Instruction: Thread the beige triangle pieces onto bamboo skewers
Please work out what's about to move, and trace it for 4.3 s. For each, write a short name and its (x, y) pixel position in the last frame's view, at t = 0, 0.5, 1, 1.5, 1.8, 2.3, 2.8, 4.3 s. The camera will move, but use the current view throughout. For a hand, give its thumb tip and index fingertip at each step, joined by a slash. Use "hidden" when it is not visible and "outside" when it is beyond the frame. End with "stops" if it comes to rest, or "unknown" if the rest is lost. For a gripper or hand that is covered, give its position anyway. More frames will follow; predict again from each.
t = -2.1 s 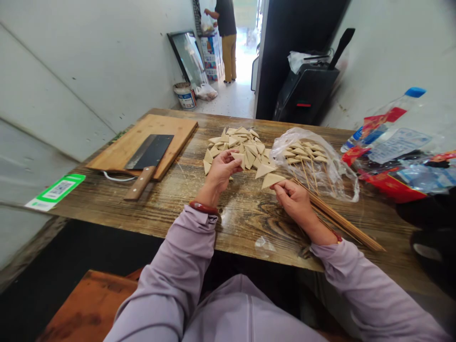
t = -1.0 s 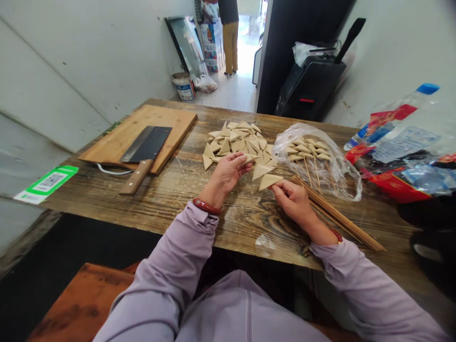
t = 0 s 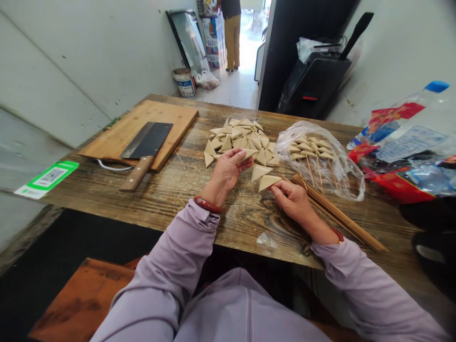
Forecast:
bamboo skewer with beige triangles: (266, 178) (266, 178) (266, 177) (266, 175) (267, 174) (261, 174) (260, 174) (261, 166)
beige triangle piece: (248, 154) (251, 156) (255, 158) (257, 157) (255, 157) (253, 158) (253, 157) (250, 151)
left hand: (248, 152)/(243, 151) (253, 154)/(247, 154) (256, 156)/(250, 157) (256, 157)/(251, 157) (248, 148)/(251, 153) (255, 150)/(259, 159) (254, 149)/(258, 158) (245, 144)/(252, 151)

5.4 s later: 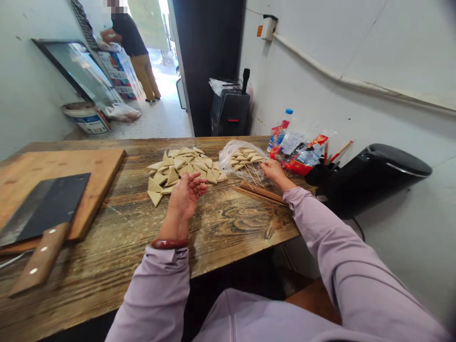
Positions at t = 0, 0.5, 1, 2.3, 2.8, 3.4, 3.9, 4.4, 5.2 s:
bamboo skewer: hidden hidden (260, 191) (232, 199) (232, 206) (230, 204) (231, 206) (226, 209) (221, 209)
beige triangle piece: hidden hidden hidden hidden (183, 202) (185, 199) (189, 188) (192, 184) (191, 191)
left hand: (187, 172)/(200, 175) (186, 170)/(199, 175) (191, 171)/(201, 176) (188, 176)/(193, 178) (168, 184)/(171, 187) (188, 201)/(180, 201) (195, 187)/(187, 183) (193, 188)/(188, 179) (192, 188)/(188, 183)
right hand: (262, 165)/(261, 172) (265, 164)/(265, 167) (258, 188)/(256, 188) (221, 194)/(217, 194) (218, 193)/(216, 195) (217, 196)/(212, 198) (216, 194)/(210, 196) (215, 202)/(204, 199) (214, 206)/(202, 201)

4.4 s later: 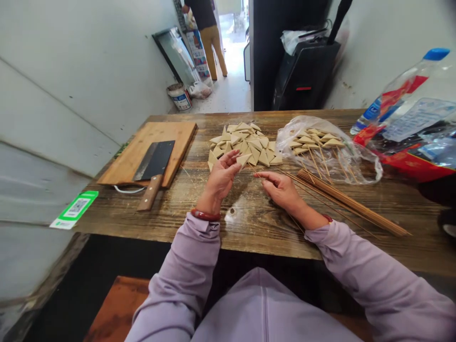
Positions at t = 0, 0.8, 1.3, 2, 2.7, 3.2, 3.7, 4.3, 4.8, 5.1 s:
bamboo skewer: (274, 194) (269, 192) (267, 192) (267, 191) (268, 187) stops
beige triangle piece: (243, 160) (241, 166) (242, 167) (245, 166) (248, 166) (247, 166) (250, 168) (252, 168) stops
left hand: (243, 164)/(240, 153) (242, 164)/(240, 158) (243, 164)/(241, 158) (246, 166)/(244, 159) (246, 161)/(246, 158) (248, 162)/(249, 170) (251, 164)/(250, 175) (253, 165)/(252, 177) stops

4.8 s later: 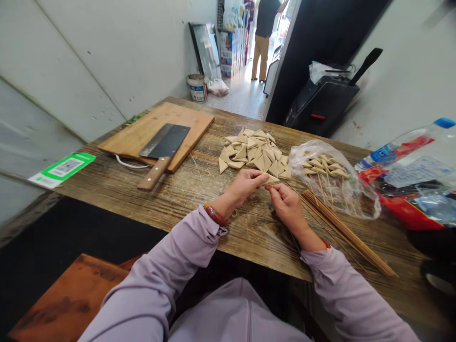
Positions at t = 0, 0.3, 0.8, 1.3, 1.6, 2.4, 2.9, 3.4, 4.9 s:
beige triangle piece: (271, 179) (268, 177) (270, 173) (270, 173) (269, 174) (261, 181) (261, 180) (261, 180) (269, 175)
beige triangle piece: (237, 164) (237, 164) (239, 165) (244, 165) (250, 167) (252, 162) (255, 164) stops
left hand: (273, 176)/(265, 186) (270, 174)/(265, 183) (237, 159)/(238, 160) (240, 169)/(238, 166) (248, 171)/(250, 170) (250, 162)/(248, 162) (254, 162)/(251, 163) (253, 163)/(250, 162) (268, 171)/(267, 179)

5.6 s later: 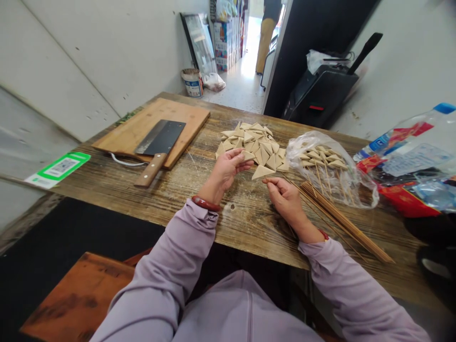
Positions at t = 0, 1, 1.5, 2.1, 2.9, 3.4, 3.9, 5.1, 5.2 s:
left hand: (249, 155)/(246, 152) (245, 152)/(242, 153) (245, 151)/(241, 152) (247, 153)/(243, 153) (250, 156)/(248, 157) (251, 155)/(252, 158) (255, 156)/(253, 160) (264, 164)/(261, 166) (261, 162)/(258, 164)

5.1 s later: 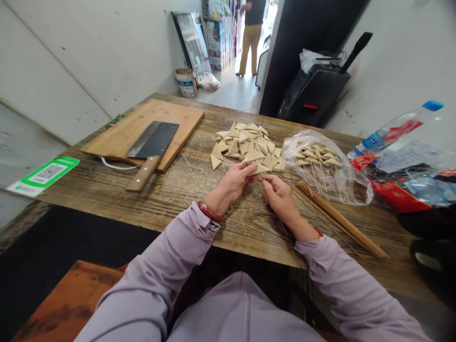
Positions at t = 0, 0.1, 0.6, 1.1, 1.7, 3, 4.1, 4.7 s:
beige triangle piece: (249, 154) (249, 153) (250, 154) (254, 152) (247, 157) (254, 162) stops
beige triangle piece: (216, 162) (216, 162) (216, 162) (216, 162) (216, 162) (216, 162) (216, 162) (226, 147)
left hand: (260, 165)/(257, 167) (257, 163)/(254, 165) (258, 163)/(255, 167) (265, 168)/(263, 173) (245, 151)/(246, 158) (258, 160)/(253, 169) (213, 151)/(210, 149) (228, 147)/(223, 147)

